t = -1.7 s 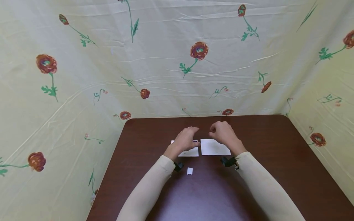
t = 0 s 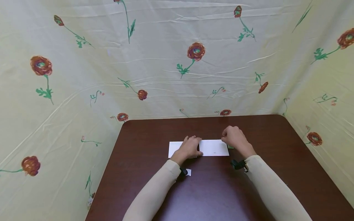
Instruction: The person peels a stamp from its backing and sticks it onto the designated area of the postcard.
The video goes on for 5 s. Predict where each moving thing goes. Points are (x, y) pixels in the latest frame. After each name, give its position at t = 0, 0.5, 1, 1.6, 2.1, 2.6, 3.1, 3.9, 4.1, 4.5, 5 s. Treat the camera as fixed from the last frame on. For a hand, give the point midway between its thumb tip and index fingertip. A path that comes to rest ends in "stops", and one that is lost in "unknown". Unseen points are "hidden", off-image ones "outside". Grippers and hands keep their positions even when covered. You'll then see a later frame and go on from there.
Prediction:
green postage stamp: (230, 147) (230, 147) (229, 146) (229, 145) (230, 146) (231, 147) (231, 148) (225, 149) (223, 150) (219, 155) (217, 156)
right hand: (216, 138) (222, 141) (224, 143) (224, 144) (226, 144) (228, 144) (227, 144) (221, 146) (218, 147) (215, 151) (213, 153)

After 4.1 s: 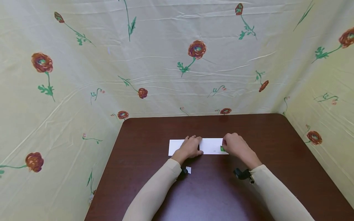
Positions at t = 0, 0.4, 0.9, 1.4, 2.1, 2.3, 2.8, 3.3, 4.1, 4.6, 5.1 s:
green postage stamp: (223, 149) (219, 153) (217, 155) (216, 154) (216, 152) stops
left hand: (197, 145) (197, 145) (197, 144) (198, 144) (204, 147) (206, 149) (207, 152) stops
right hand: (218, 146) (215, 149) (213, 151) (213, 151) (212, 149) (212, 150) (211, 151) (211, 151) (210, 153) stops

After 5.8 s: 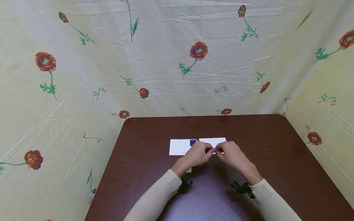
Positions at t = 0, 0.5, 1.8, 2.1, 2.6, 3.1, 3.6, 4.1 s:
right hand: (210, 152) (210, 153) (208, 153) (209, 154) (211, 155) (214, 155) (216, 154) (217, 157)

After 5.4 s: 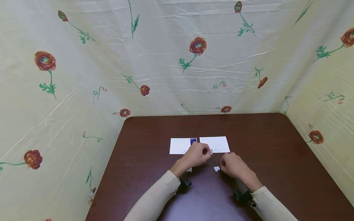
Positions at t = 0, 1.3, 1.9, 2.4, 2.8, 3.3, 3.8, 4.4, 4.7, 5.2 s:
green postage stamp: (211, 152) (213, 147) (213, 148) (213, 149) (214, 148) (216, 146) (220, 138) (224, 129) stops
left hand: (203, 154) (206, 149) (206, 147) (206, 146) (206, 147) (207, 145) (211, 137) (216, 128) stops
right hand: (216, 166) (210, 149) (209, 148) (210, 149) (212, 147) (213, 144) (217, 136) (221, 128) stops

